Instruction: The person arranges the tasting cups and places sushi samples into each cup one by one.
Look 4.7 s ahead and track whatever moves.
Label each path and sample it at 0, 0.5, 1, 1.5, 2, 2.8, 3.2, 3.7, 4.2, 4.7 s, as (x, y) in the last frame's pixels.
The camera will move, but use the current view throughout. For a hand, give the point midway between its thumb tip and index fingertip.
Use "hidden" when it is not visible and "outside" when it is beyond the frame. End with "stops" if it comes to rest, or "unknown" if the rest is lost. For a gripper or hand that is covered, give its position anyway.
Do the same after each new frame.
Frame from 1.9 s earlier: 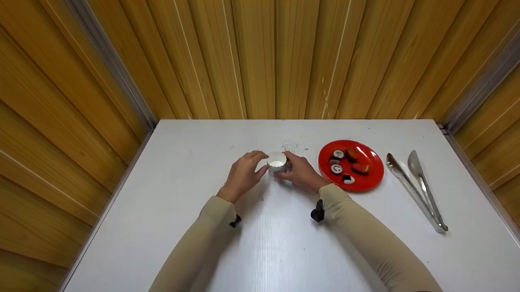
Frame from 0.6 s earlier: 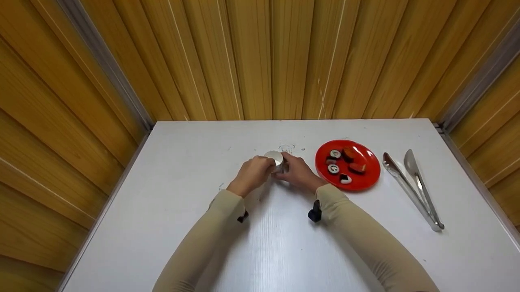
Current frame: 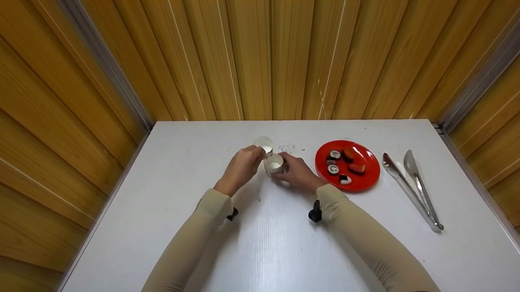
white patterned paper cup: (263, 147) (236, 149) (211, 154) (196, 158) (192, 161) (204, 163) stops
left hand: (269, 159) (243, 159) (218, 163) (202, 168) (199, 171) (211, 172) (212, 173) (216, 169) (231, 161) (251, 162)

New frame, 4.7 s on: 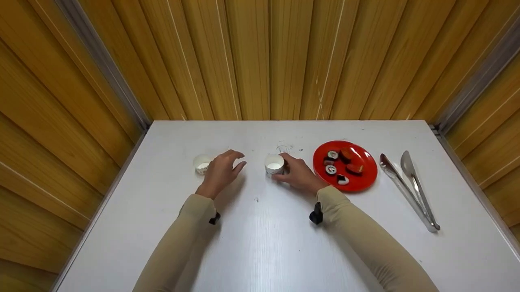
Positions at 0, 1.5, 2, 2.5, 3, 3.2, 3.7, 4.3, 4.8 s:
white patterned paper cup: hidden (276, 163) (276, 163) (276, 164) (275, 162) (274, 160) (270, 154) (253, 154) (243, 158)
left hand: (248, 163) (278, 174) (277, 175) (278, 175) (277, 174) (278, 172) (275, 165) (259, 164) (248, 169)

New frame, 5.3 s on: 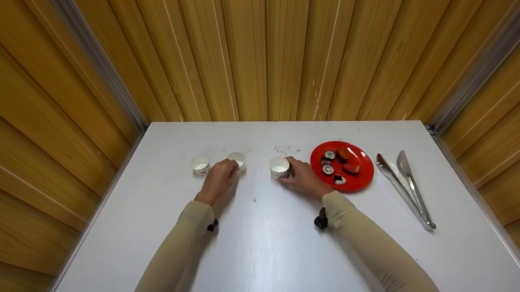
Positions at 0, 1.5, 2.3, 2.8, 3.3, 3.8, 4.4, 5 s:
stack of paper tasting cups: (279, 168) (285, 170) (288, 171) (289, 172) (289, 173) (289, 174) (290, 177) (293, 180)
white patterned paper cup: hidden hidden (288, 171) (288, 171) (289, 171) (289, 169) (288, 155) (283, 154)
left hand: (241, 172) (254, 167) (288, 177) (290, 181) (289, 182) (290, 179) (289, 164) (284, 163)

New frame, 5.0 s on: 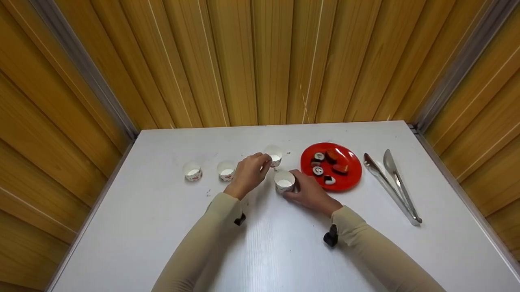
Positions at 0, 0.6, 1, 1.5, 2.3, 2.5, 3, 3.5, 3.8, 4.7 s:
left hand: (275, 166) (274, 171) (272, 174) (270, 175) (277, 171) (279, 174) (281, 177) (283, 181) (286, 185) (289, 195)

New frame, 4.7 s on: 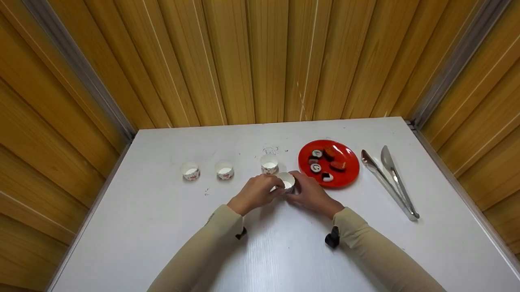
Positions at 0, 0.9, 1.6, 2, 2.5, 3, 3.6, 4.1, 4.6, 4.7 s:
white patterned paper cup: (285, 182) (285, 182) (281, 177) (270, 171) (246, 168) (214, 174) (193, 186) (186, 193) stops
left hand: (287, 193) (286, 194) (283, 188) (273, 181) (249, 179) (218, 184) (196, 196) (189, 203) stops

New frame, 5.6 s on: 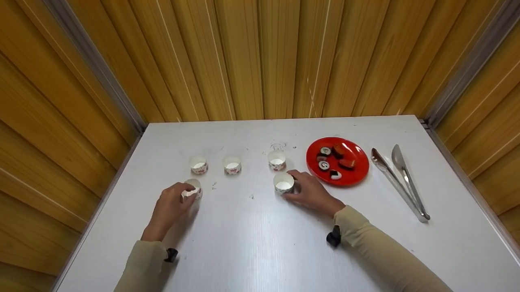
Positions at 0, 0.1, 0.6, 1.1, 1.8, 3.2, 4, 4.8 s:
left hand: (199, 196) (200, 193) (213, 185) (238, 176) (266, 176) (289, 190) (289, 194) (288, 195)

